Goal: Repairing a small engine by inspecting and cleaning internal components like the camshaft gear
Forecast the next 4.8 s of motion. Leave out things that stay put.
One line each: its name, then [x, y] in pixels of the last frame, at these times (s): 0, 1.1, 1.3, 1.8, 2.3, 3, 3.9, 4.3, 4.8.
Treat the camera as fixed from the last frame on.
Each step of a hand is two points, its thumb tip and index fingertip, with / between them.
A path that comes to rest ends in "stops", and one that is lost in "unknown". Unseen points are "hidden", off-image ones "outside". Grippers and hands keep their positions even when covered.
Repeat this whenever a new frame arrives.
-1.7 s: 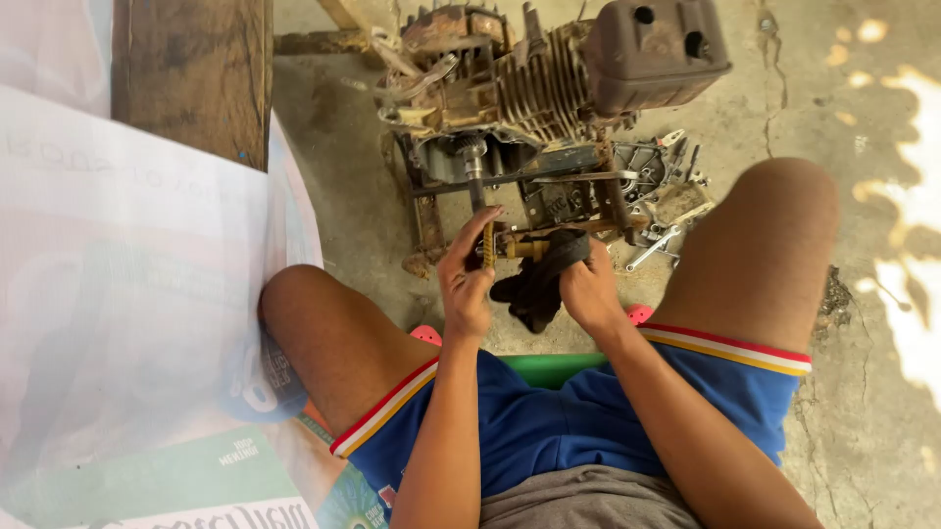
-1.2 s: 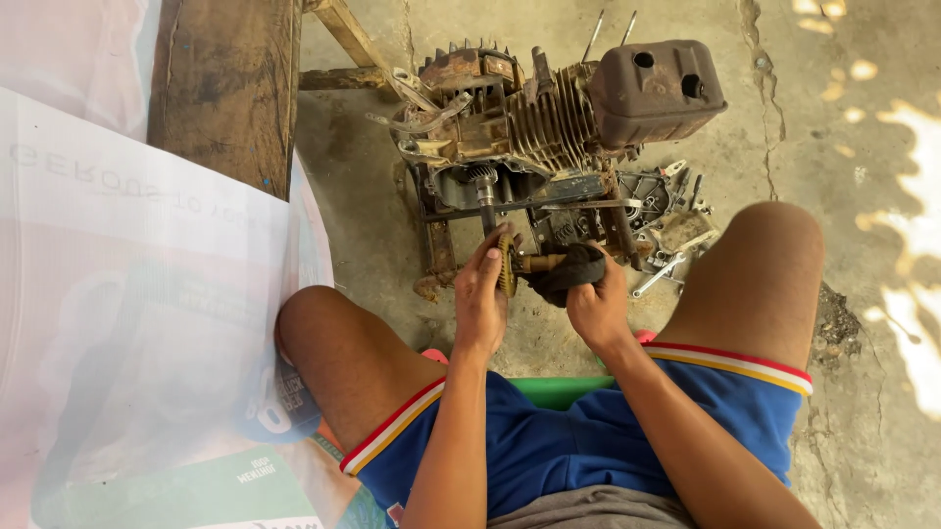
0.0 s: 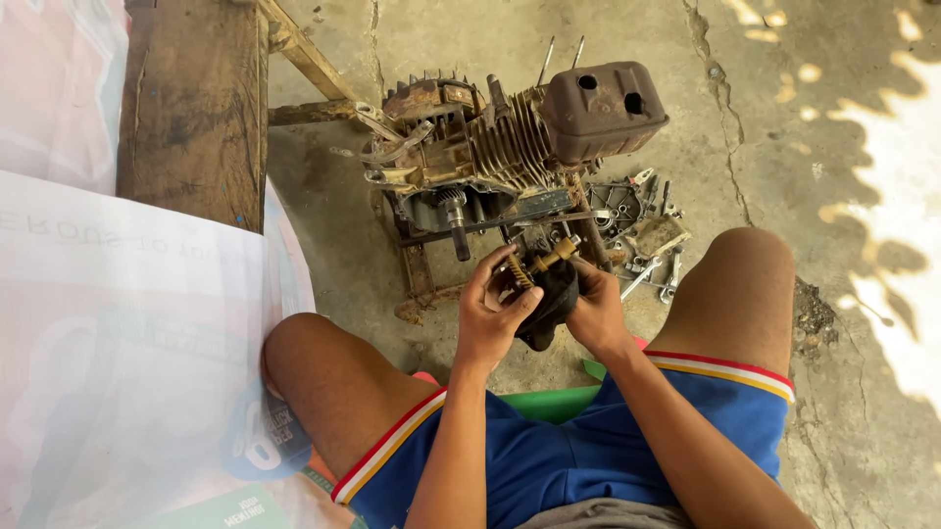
black rag: [548, 301] [551, 303] [552, 296] [549, 294] [558, 277] [572, 281] [580, 272] [581, 267] [571, 280]
left hand: [541, 290]/[517, 248] [549, 305]/[514, 266] [552, 306]/[513, 247] [535, 308]/[499, 248] [528, 278]/[508, 252] [529, 300]/[512, 273] [547, 292]/[524, 243] [560, 299]/[516, 247] [545, 284]/[510, 231]
right hand: [543, 274]/[539, 284] [536, 280]/[534, 279] [537, 276]/[536, 275] [537, 282]/[536, 283] [557, 270]/[551, 266] [571, 282]/[559, 272] [572, 270]/[571, 258] [585, 250]/[574, 255] [560, 274]/[563, 269]

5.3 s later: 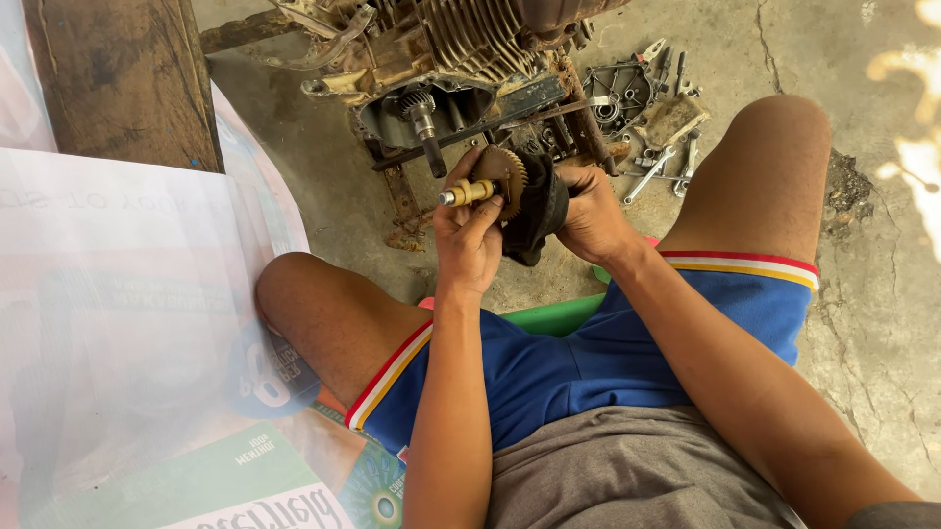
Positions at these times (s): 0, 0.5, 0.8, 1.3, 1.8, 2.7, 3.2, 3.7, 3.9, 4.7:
yellow camshaft with gear: [488, 187] [486, 192] [485, 192] [481, 192] [488, 191] [486, 187] [482, 187] [480, 190] [466, 190] [465, 187]
black rag: [540, 204] [536, 200] [535, 206] [532, 200] [534, 208] [530, 201] [527, 199] [528, 203] [540, 180] [513, 205]
left hand: [509, 199]/[476, 145] [508, 202]/[470, 151] [504, 215]/[473, 148] [507, 207]/[474, 154] [512, 228]/[501, 167] [498, 190]/[498, 170] [494, 189]/[487, 180] [491, 191]/[488, 183] [478, 191]/[469, 187] [476, 186]/[473, 183]
right hand: [525, 204]/[532, 197] [523, 202]/[536, 207] [516, 200]/[538, 208] [513, 205]/[535, 209] [516, 194]/[534, 202] [511, 194]/[535, 200] [502, 195]/[530, 203] [509, 187]/[528, 197] [557, 145]/[546, 163] [500, 181]/[507, 204]

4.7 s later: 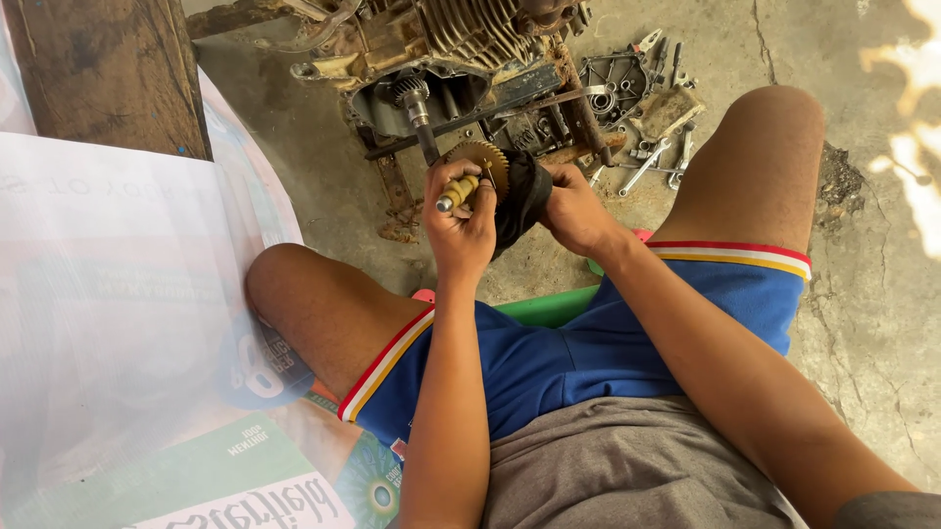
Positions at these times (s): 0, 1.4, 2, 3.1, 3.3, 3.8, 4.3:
yellow camshaft with gear: [470, 179] [481, 176] [486, 174] [479, 184] [480, 183] [479, 187] [439, 201]
black rag: [520, 198] [535, 180] [536, 185] [532, 191] [532, 191] [536, 193] [591, 116]
left hand: [482, 178]/[479, 175] [510, 195]/[483, 166] [514, 198]/[488, 159] [506, 200]/[483, 155] [507, 199]/[483, 157] [515, 202]/[474, 136] [498, 198]/[460, 141]
right hand: [507, 173]/[514, 197] [520, 167]/[516, 183] [519, 152]/[516, 178] [510, 161]/[513, 191] [512, 162]/[515, 191] [512, 174]/[518, 200] [577, 140]/[549, 101]

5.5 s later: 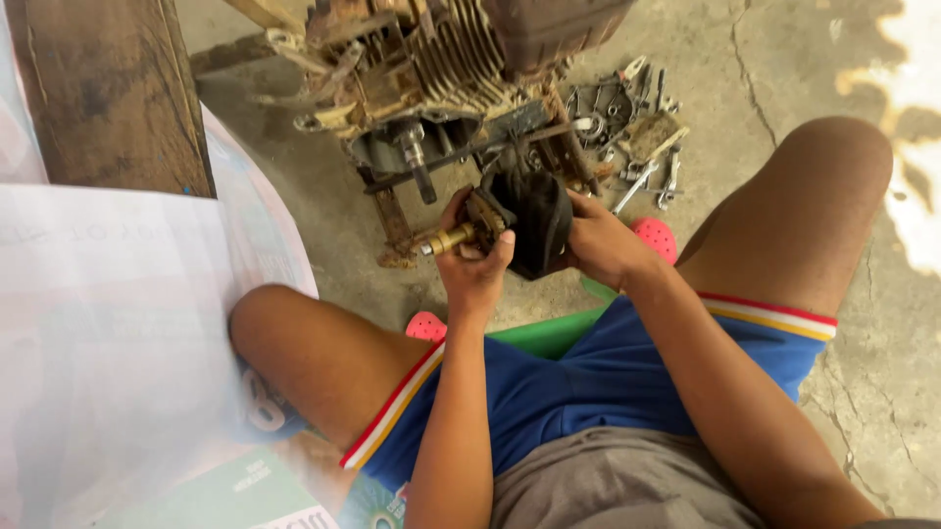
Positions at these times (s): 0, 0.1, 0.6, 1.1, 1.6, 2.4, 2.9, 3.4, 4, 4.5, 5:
yellow camshaft with gear: [470, 229] [470, 228] [472, 226] [549, 209] [625, 193] [614, 142] [599, 135] [596, 143] [594, 135] [613, 176] [546, 226]
black rag: [529, 215] [539, 198] [498, 152] [533, 194] stops
pliers with red and black handles: [628, 76] [628, 76] [628, 76] [628, 76] [628, 76] [596, 112] [600, 126] [623, 108] [631, 37] [639, 58] outside
left hand: [515, 233]/[467, 193] [515, 232]/[465, 192] [514, 231]/[461, 196] [577, 222]/[541, 187] [648, 209]/[626, 151] [637, 154]/[612, 109] [627, 149]/[594, 100] [623, 159]/[594, 111] [621, 169]/[604, 125] [646, 201]/[619, 143] [579, 250]/[540, 200]
right hand: [532, 210]/[522, 204] [539, 201]/[543, 193] [540, 198]/[534, 175] [643, 161]/[639, 154] [609, 146]/[604, 143] [586, 144]/[600, 154] [589, 159]/[602, 167] [607, 149]/[611, 156] [625, 90]/[630, 75] [627, 101]/[636, 92] [662, 48]/[658, 45]

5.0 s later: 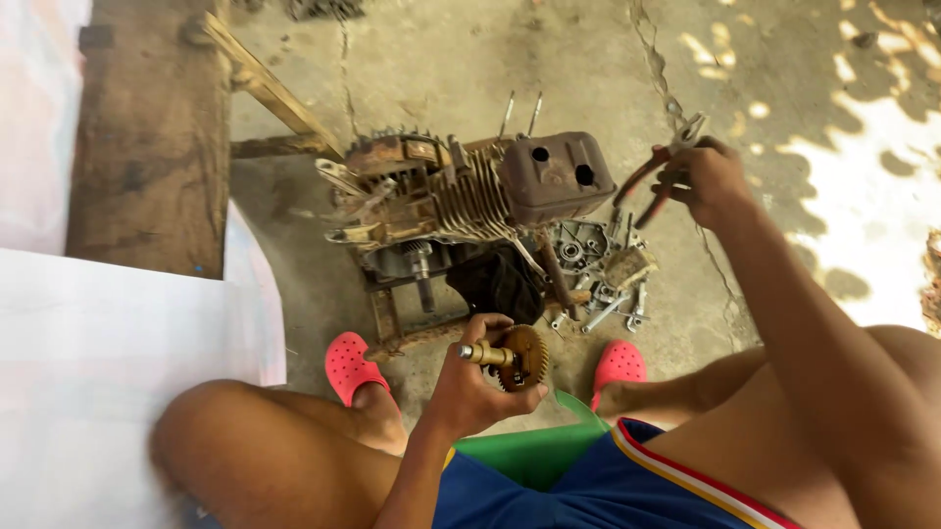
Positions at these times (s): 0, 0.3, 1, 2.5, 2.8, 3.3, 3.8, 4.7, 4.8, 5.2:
yellow camshaft with gear: [512, 357] [483, 356] [444, 362] [451, 291] [429, 260] [488, 230] [535, 248] [482, 221] [483, 224] [492, 227]
pliers with red and black handles: [665, 159] [757, 174] [501, 482] [483, 394] [555, 369] [576, 421] [584, 427] [562, 425] [564, 417] [546, 452]
left hand: [538, 393]/[512, 325] [507, 389]/[490, 330] [462, 416]/[448, 324] [394, 285]/[435, 253] [351, 228]/[423, 198] [386, 214]/[500, 163] [453, 232]/[535, 154] [387, 183]/[476, 111] [386, 191]/[475, 110] [418, 197]/[489, 96]
right hand: [678, 151]/[676, 147] [787, 174]/[747, 154] [552, 475]/[499, 438] [546, 389]/[500, 321] [572, 341]/[547, 283] [592, 382]/[554, 296] [577, 381]/[553, 303] [538, 375]/[524, 302] [548, 378]/[523, 311] [555, 410]/[504, 347]

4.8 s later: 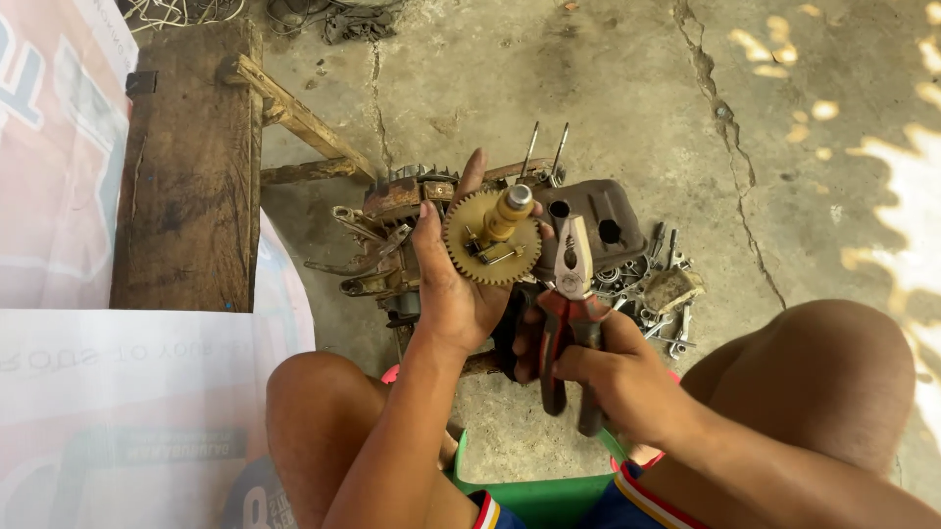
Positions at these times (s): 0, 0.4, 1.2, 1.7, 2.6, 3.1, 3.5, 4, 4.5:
yellow camshaft with gear: [496, 232] [504, 228] [542, 259] [480, 262] [508, 279] [509, 269] [517, 261] stops
pliers with red and black handles: [572, 306] [564, 340] [568, 343] [575, 365] [593, 303] stops
left hand: [425, 203]/[485, 152] [451, 199]/[495, 140] [521, 242]/[554, 191] [443, 215]/[509, 209] [465, 236]/[525, 232] [454, 223]/[536, 194] [481, 243]/[526, 230] [477, 238]/[536, 238] [474, 238]/[534, 235]
right hand: [558, 366]/[531, 312] [568, 399]/[518, 346] [573, 395]/[520, 366] [583, 372]/[564, 315] [617, 306]/[608, 257] [617, 306]/[615, 263] [616, 307]/[610, 275] [616, 314]/[606, 263] [618, 314]/[604, 272]

